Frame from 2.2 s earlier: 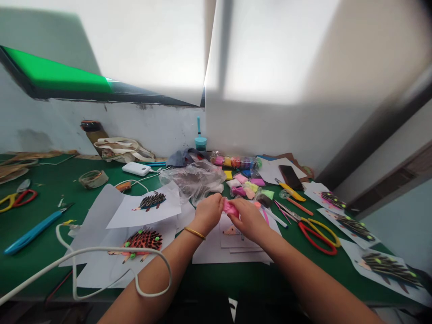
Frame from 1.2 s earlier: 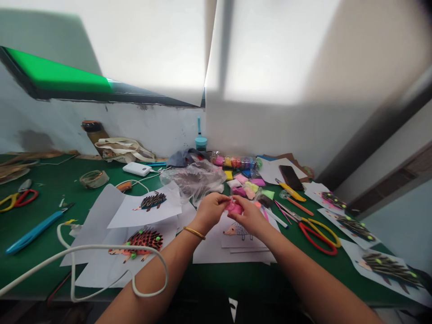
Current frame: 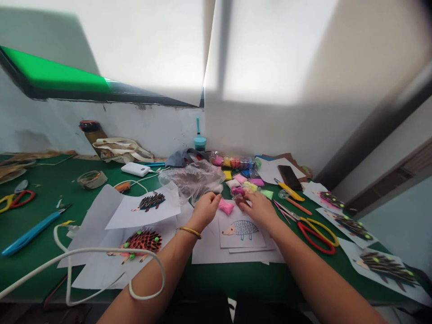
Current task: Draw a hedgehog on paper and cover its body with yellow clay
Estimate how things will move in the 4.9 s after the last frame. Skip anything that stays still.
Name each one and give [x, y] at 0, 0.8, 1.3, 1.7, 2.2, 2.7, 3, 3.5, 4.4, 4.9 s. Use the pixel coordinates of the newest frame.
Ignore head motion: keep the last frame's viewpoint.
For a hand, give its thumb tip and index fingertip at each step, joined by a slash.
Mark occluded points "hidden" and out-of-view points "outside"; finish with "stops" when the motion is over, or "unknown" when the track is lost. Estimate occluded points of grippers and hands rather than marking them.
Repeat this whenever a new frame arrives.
brown clay packet: [241, 202] [247, 207] [246, 208] [247, 207] [246, 207] [246, 207] [246, 207] [243, 220] [240, 218] [242, 206]
left hand: [219, 195]/[218, 204] [218, 212]/[216, 212] [220, 211]/[216, 212] [219, 210]/[215, 213] [213, 211]/[213, 215] [214, 213]/[214, 215] [217, 207]/[217, 209] [236, 214]/[237, 217] [233, 211]/[233, 215] [221, 197]/[222, 196]
right hand: [242, 203]/[243, 197] [253, 210]/[249, 202] [253, 210]/[250, 202] [253, 209]/[250, 201] [252, 209]/[250, 201] [252, 209]/[249, 201] [252, 209]/[248, 201] [243, 225]/[238, 211] [241, 220]/[236, 212] [244, 205]/[241, 199]

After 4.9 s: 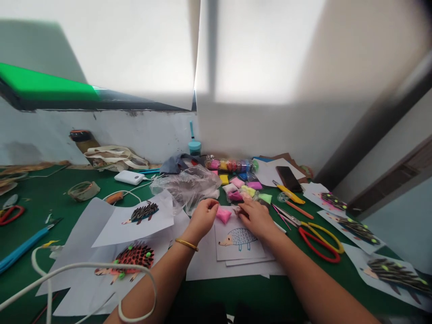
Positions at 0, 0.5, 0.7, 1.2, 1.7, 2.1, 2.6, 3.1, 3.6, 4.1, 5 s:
peach clay packet: [246, 197] [245, 196] [245, 197] [247, 198] [246, 200] [246, 201] [248, 203] [248, 203] [248, 203] [247, 199] [243, 239]
right hand: [241, 212]/[238, 206] [243, 199]/[248, 196] [245, 199]/[247, 196] [247, 199]/[247, 198] [245, 200]/[246, 198] [245, 202]/[246, 196] [236, 183]/[240, 181] [235, 179]/[236, 174] [239, 182]/[240, 180] [245, 199]/[247, 198] [243, 242]/[239, 236]

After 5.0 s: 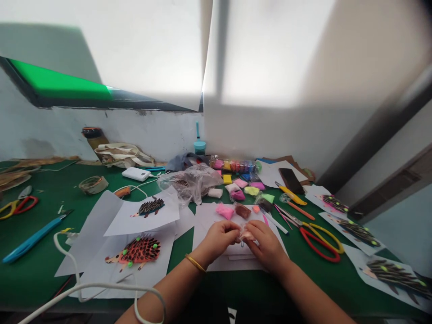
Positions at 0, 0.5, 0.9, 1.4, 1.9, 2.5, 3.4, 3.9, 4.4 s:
left hand: [241, 233]/[242, 234] [237, 229]/[236, 231] [242, 235]/[240, 237] [242, 235]/[240, 235] [241, 228]/[239, 225] [243, 231]/[235, 229] [238, 227]/[241, 224] [238, 233]/[241, 231] [237, 234]/[239, 235]
right hand: [245, 237]/[241, 231] [243, 243]/[240, 229] [246, 239]/[242, 236] [242, 246]/[239, 231] [245, 240]/[244, 228] [246, 237]/[241, 233] stops

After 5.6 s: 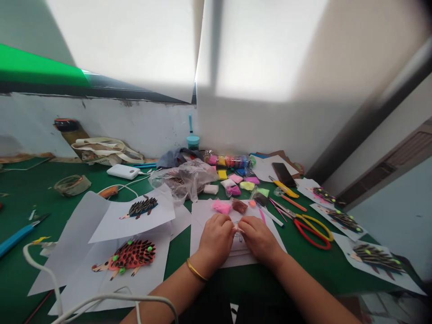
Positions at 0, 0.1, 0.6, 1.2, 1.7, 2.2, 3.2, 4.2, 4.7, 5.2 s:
peach clay packet: [237, 229] [237, 229] [251, 211] [249, 208] [238, 221] [242, 195] [241, 232] [240, 231] [239, 230] [245, 227]
left hand: [234, 229]/[235, 231] [234, 230]/[236, 231] [230, 218]/[233, 222] [234, 219]/[234, 226] [236, 221]/[233, 227] [229, 216]/[228, 218] [235, 229]/[237, 227] [237, 231]/[237, 231] [235, 230]/[237, 228] [238, 229]/[241, 228]
right hand: [242, 232]/[236, 228] [240, 234]/[237, 229] [249, 217]/[245, 208] [244, 209]/[237, 201] [235, 222]/[230, 214] [244, 200]/[240, 197] [239, 233]/[234, 223] [240, 234]/[235, 224] [239, 232]/[234, 220] [243, 229]/[239, 218]

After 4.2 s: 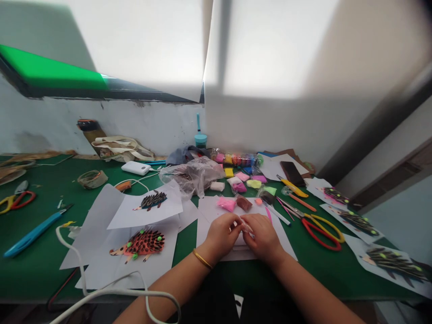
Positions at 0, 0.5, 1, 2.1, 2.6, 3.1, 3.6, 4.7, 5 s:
peach clay packet: [245, 227] [245, 225] [250, 223] [243, 199] [253, 191] stops
left hand: [242, 226]/[242, 226] [240, 224]/[243, 223] [243, 224]/[246, 224] [235, 216]/[237, 211] [231, 214]/[235, 210] [231, 212]/[234, 209] [224, 182]/[218, 174] [201, 170]/[191, 165] [204, 173]/[192, 167]
right hand: [245, 229]/[240, 219] [244, 227]/[239, 216] [248, 224]/[244, 214] [250, 205]/[244, 202] [269, 192]/[260, 183] [275, 200]/[271, 195] [268, 203]/[265, 197] stops

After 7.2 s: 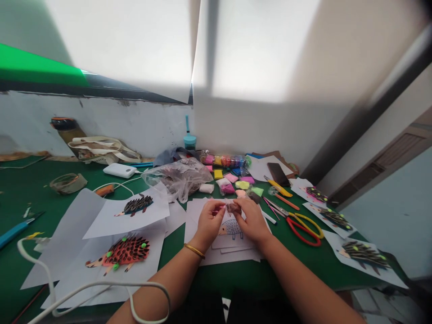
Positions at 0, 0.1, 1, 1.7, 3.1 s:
left hand: [225, 209]/[225, 205] [226, 210]/[224, 206] [230, 216]/[231, 209] [229, 215]/[232, 211] [230, 216]/[232, 213]
right hand: [236, 212]/[233, 203] [236, 213]/[233, 205] [234, 215]/[231, 213] [232, 217]/[233, 220] [233, 219]/[234, 223]

